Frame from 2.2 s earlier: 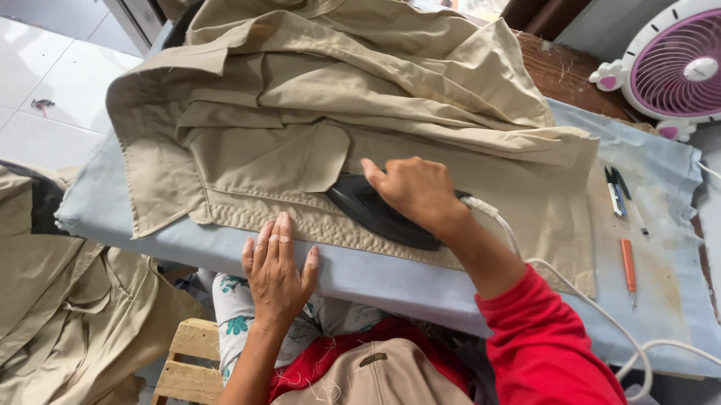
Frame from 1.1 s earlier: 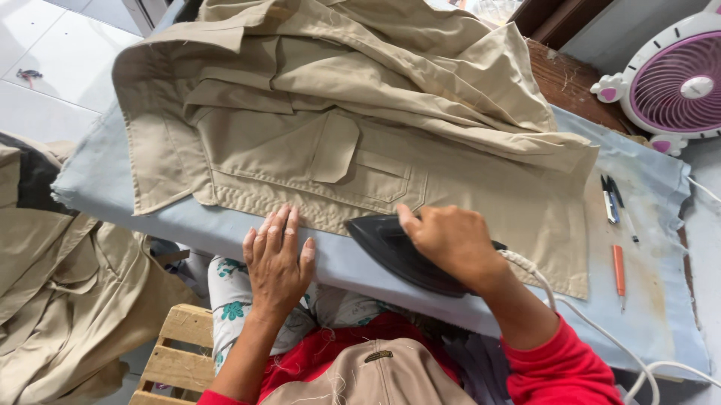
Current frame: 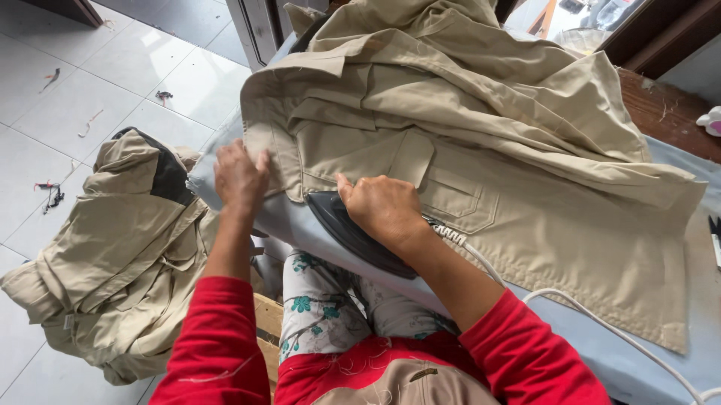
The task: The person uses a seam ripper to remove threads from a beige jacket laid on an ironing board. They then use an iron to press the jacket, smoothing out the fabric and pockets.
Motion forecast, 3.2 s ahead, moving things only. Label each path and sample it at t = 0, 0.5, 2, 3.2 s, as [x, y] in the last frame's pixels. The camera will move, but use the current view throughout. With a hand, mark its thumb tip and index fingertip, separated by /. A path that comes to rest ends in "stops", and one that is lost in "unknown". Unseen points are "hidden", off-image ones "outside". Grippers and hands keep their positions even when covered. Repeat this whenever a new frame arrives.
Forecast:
black clothes iron: [366, 231] [347, 215] [706, 275] outside
beige jacket with dark lining: [451, 152] [440, 152] [538, 147] [538, 147]
left hand: [268, 158]/[240, 149] [254, 150]/[240, 144] unknown
right hand: [341, 181]/[370, 214] [342, 190]/[373, 210] [590, 257]/[607, 279] outside

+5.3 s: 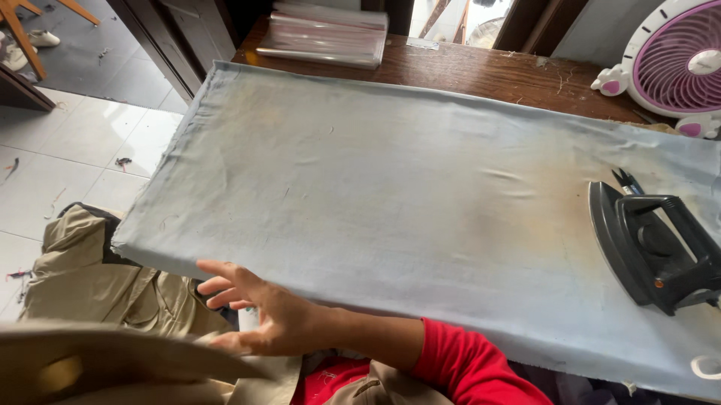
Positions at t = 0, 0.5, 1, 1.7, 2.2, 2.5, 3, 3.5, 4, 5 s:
black clothes iron: [651, 247] [651, 247] [651, 247] [651, 247] [651, 247] [651, 247] [640, 243] [515, 204] [351, 184] [490, 210]
beige jacket with dark lining: hidden [244, 335] [309, 312] [353, 340] [362, 292] [361, 291] [353, 298] [348, 293] [338, 295] [353, 285]
right hand: [222, 358]/[203, 268] [305, 315]/[274, 250] [405, 185]/[384, 188] [637, 234]/[632, 243] [509, 225]/[530, 204] [403, 239]/[410, 214] [660, 213]/[688, 231] [507, 199]/[533, 197] [346, 185]/[371, 167] [466, 199]/[504, 199]

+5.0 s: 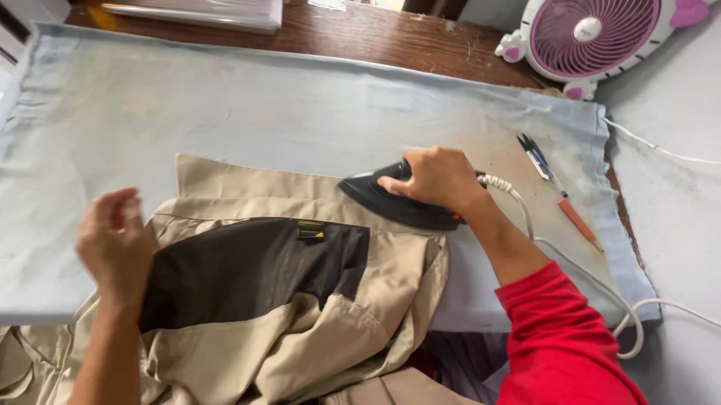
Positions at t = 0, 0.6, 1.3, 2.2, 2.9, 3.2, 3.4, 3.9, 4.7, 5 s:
black clothes iron: [408, 198] [428, 143] [428, 143] [419, 129] [355, 153] [351, 130] stops
left hand: [134, 215]/[142, 201] [385, 260]/[390, 238] [397, 239]/[396, 237] [408, 252]/[417, 239] [300, 269]/[305, 258] [299, 271]/[304, 258] [300, 270]/[306, 258] [299, 271]/[305, 257] stops
right hand: [383, 186]/[420, 181] [425, 159]/[426, 160] [449, 217]/[450, 218] [428, 120]/[431, 98] [370, 148]/[360, 119] [456, 129]/[450, 124] [458, 185]/[448, 177] [449, 181]/[445, 181] [554, 189]/[569, 176] [557, 184]/[565, 176]

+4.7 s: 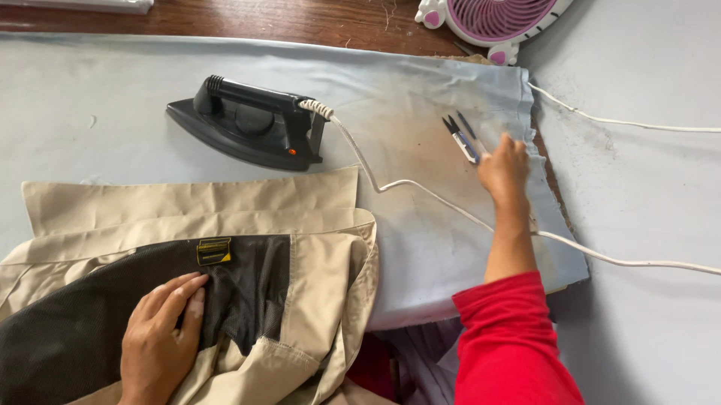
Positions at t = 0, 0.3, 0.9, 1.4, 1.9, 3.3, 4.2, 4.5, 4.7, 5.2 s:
blue and white thread snips: [461, 139] [461, 139] [444, 123] [377, 199] [375, 190] [428, 131] [432, 142] [442, 247] [465, 273] [439, 164]
right hand: [486, 164]/[500, 148] [488, 159]/[496, 149] [461, 144]/[461, 136] [385, 187]/[371, 209] [372, 185]/[370, 199] [416, 130]/[413, 132] [422, 162]/[418, 165] [428, 258]/[413, 255] [443, 276]/[424, 294] [419, 103]/[414, 87]

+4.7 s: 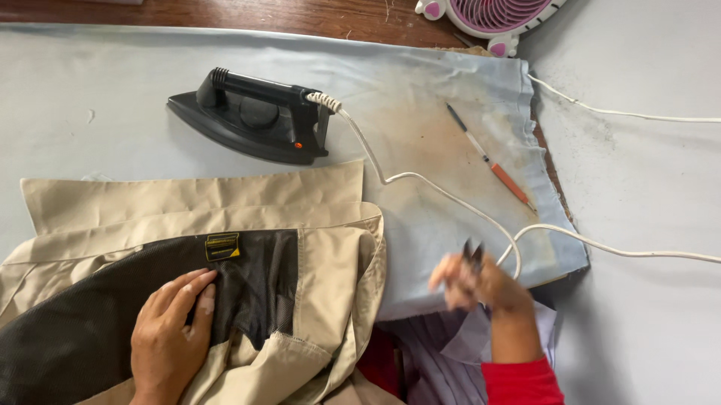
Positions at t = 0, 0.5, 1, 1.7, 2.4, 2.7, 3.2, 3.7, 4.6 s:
black clothes iron: [254, 116] [254, 116] [224, 131] [127, 197] [273, 212] [273, 211] [269, 211] [268, 210] [124, 221]
beige jacket with dark lining: [191, 321] [191, 321] outside [131, 386] [168, 364] [174, 360] [173, 359] [179, 351] [142, 388]
blue and white thread snips: [473, 261] [428, 165] stops
left hand: [210, 294]/[215, 280] [206, 297]/[210, 284] outside [9, 291]/[3, 278] [105, 173]/[88, 179] [41, 127]/[42, 140] [106, 175]/[96, 183] [101, 185]/[99, 175] outside
right hand: [452, 265]/[432, 283] [426, 93]/[422, 76] [177, 112]/[223, 97] [61, 202]/[123, 165] [236, 211]/[268, 178] [237, 211]/[266, 176] [233, 208]/[265, 176] [232, 207]/[263, 176] [54, 227]/[114, 185]

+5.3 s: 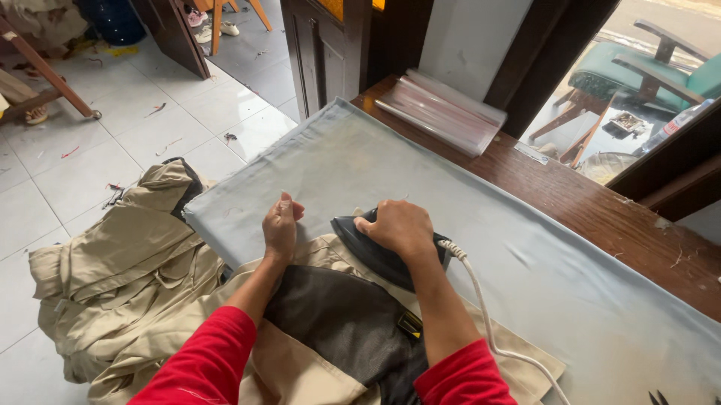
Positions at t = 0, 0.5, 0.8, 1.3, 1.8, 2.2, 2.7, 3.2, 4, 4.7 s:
black clothes iron: [385, 247] [385, 249] [383, 250] [392, 269] [477, 346] [498, 354] [509, 353] [496, 361] [404, 268] [392, 269]
left hand: [282, 200]/[301, 216] [287, 199]/[305, 215] [288, 200]/[305, 216] [317, 203]/[322, 216] [389, 257]/[394, 235] [385, 247]/[378, 218] [371, 233]/[360, 214] [355, 241]/[335, 240] [317, 218]/[320, 217] [317, 215]/[323, 217]
right hand: [357, 228]/[385, 228] [360, 228]/[384, 225] [358, 228]/[382, 224] [364, 249]/[397, 249] [467, 321]/[505, 343] [495, 332]/[533, 360] [506, 330]/[544, 357] [491, 339]/[527, 354] [382, 243]/[414, 245] [367, 248]/[401, 253]

